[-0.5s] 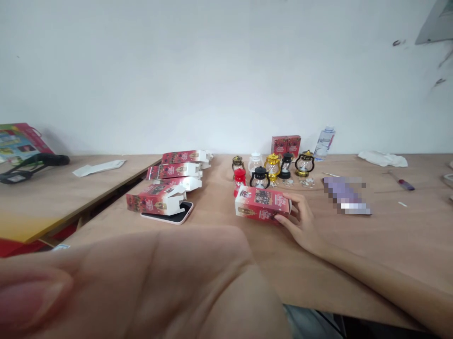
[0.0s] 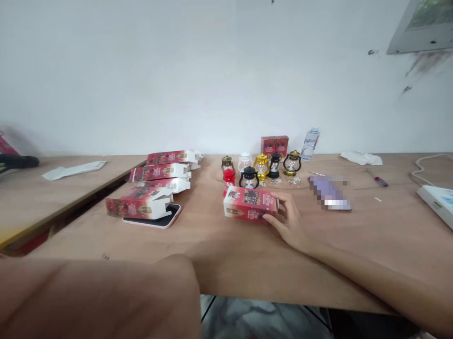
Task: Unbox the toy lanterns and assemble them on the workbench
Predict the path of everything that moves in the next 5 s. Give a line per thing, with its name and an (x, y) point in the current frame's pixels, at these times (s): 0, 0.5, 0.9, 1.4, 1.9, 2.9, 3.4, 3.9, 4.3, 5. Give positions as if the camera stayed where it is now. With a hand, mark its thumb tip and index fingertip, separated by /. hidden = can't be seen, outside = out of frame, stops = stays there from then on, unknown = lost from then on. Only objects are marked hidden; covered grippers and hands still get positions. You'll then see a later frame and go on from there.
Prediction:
red printed lantern box: (250, 204) (255, 205) (256, 212) (246, 204) (243, 205) (247, 204) (228, 183) (199, 151) (205, 167) (224, 188)
white toy lantern: hidden hidden hidden hidden hidden hidden (277, 176) (272, 187) stops
right hand: (267, 216)/(272, 197) (273, 212)/(275, 195) (284, 206)/(274, 194) (275, 208)/(272, 195) (271, 213)/(274, 196) (269, 208)/(270, 211) (299, 166)/(297, 168) (275, 169)/(276, 172) (274, 170)/(272, 167) (240, 212)/(238, 194)

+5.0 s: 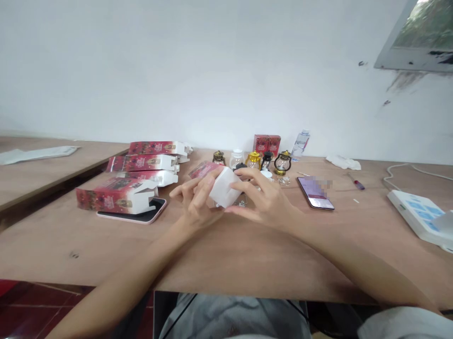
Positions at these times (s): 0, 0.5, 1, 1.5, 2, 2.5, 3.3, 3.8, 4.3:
red printed lantern box: (214, 184) (218, 191) (215, 185) (213, 181) (215, 185) (129, 155) (113, 183) (118, 172) (152, 173)
left hand: (233, 203)/(210, 182) (227, 195)/(220, 175) (221, 189)/(219, 169) (215, 186)/(224, 169) (222, 191)/(232, 177) (144, 157)/(151, 143) (145, 182)/(142, 174) (124, 158)/(121, 160) (175, 174)/(177, 156)
right hand: (230, 209)/(229, 190) (245, 200)/(234, 183) (259, 183)/(244, 179) (259, 180)/(243, 172) (248, 181)/(245, 178) (275, 179)/(266, 174) (266, 189)/(267, 173) (268, 193)/(268, 181) (201, 186)/(197, 161)

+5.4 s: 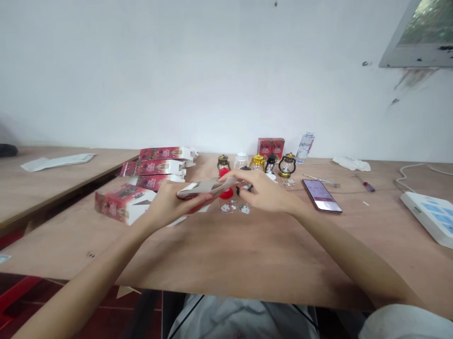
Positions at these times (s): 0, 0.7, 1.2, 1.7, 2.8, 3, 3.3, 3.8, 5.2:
red printed lantern box: (204, 188) (123, 184) (132, 202) stops
white toy lantern: (266, 189) (266, 189) (265, 190) (259, 206) (247, 203) (245, 202) (245, 204) (241, 200) (224, 188)
red printed lantern box: (126, 202) (126, 202) (135, 181) (139, 182) stops
thin wire lantern handle: hidden hidden hidden hidden (271, 203) (269, 203) (270, 204) (267, 197) (236, 224)
left hand: (208, 196)/(201, 199) (158, 190)/(155, 167) (177, 184)/(177, 172) (258, 222)/(255, 206) (240, 200)/(234, 198) (237, 198)/(232, 197) (236, 200)/(231, 198) (233, 198)/(227, 192) (222, 190)/(208, 180)
right hand: (243, 189)/(221, 185) (263, 179)/(259, 164) (264, 196)/(264, 177) (261, 217)/(277, 201) (268, 199)/(270, 203) (268, 198)/(268, 203) (266, 200)/(267, 205) (269, 197)/(269, 203) (248, 209)/(250, 212)

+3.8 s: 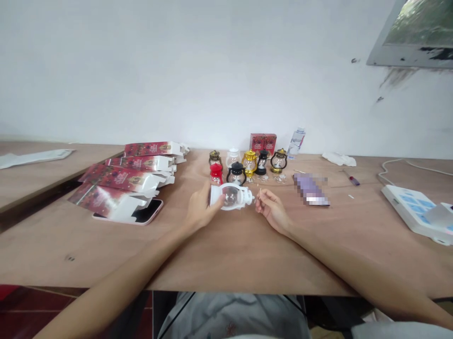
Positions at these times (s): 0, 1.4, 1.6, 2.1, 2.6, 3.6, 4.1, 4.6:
white toy lantern: (231, 197) (214, 185) (215, 186) (210, 188) stops
thin wire lantern handle: (258, 193) (227, 220) (227, 220) (227, 220) (229, 220) (246, 203) (248, 200) (252, 196)
left hand: (223, 195)/(218, 189) (212, 187)/(198, 176) (215, 188)/(200, 177) (221, 193)/(205, 178) stops
right hand: (260, 193)/(260, 199) (240, 206)/(242, 209) (237, 201)/(244, 204) (237, 225)/(240, 228) (241, 224)/(247, 233) (257, 209)/(256, 207) (254, 203)/(254, 204) (256, 200)/(255, 201)

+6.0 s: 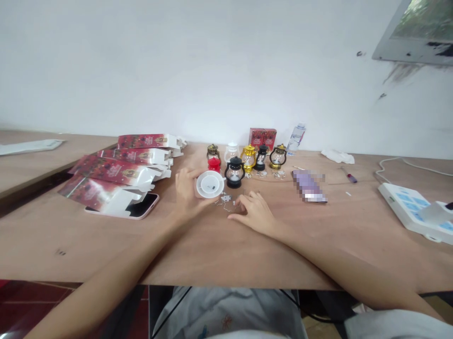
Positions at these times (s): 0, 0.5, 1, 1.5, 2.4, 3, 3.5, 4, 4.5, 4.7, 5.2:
white toy lantern: (210, 185) (211, 186) (219, 187) (227, 202) (226, 198) (228, 200) (227, 204) (226, 198) (228, 200) (229, 202) (229, 204)
left hand: (219, 191)/(205, 173) (221, 192)/(210, 175) (224, 191)/(216, 176) (236, 205)/(238, 196) (231, 199)/(231, 189) (233, 201)/(236, 192) (233, 203)/(237, 193) (229, 197)/(231, 185) (235, 202)/(235, 189) (236, 203)/(237, 190) (236, 204)/(238, 192)
right hand: (230, 217)/(237, 207) (234, 201)/(240, 197) (243, 201)/(244, 203) (235, 210)/(236, 211) (244, 200)/(240, 199) (243, 202)/(239, 203) (238, 203)/(239, 206) (255, 188)/(256, 191) (237, 206)/(236, 207) (238, 206)/(236, 206) (236, 207)/(238, 210)

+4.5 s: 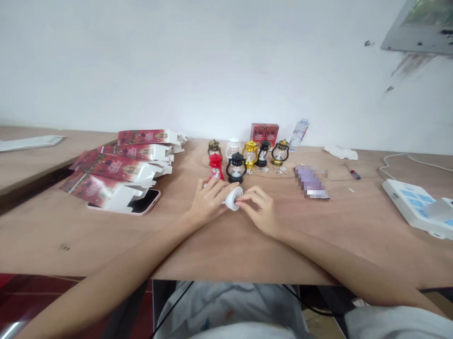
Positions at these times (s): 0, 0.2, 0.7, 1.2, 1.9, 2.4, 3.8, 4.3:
left hand: (237, 198)/(237, 185) (238, 199)/(239, 186) (237, 201)/(239, 188) (239, 202)/(239, 190) (239, 200)/(237, 186) (232, 191)/(230, 177) (232, 192)/(241, 187) (233, 194)/(241, 189)
right hand: (239, 202)/(238, 203) (239, 202)/(238, 203) (238, 203)/(240, 207) (238, 205)/(242, 208) (243, 196)/(243, 198) (242, 200)/(241, 198) (257, 194)/(251, 198) (253, 182)/(255, 187)

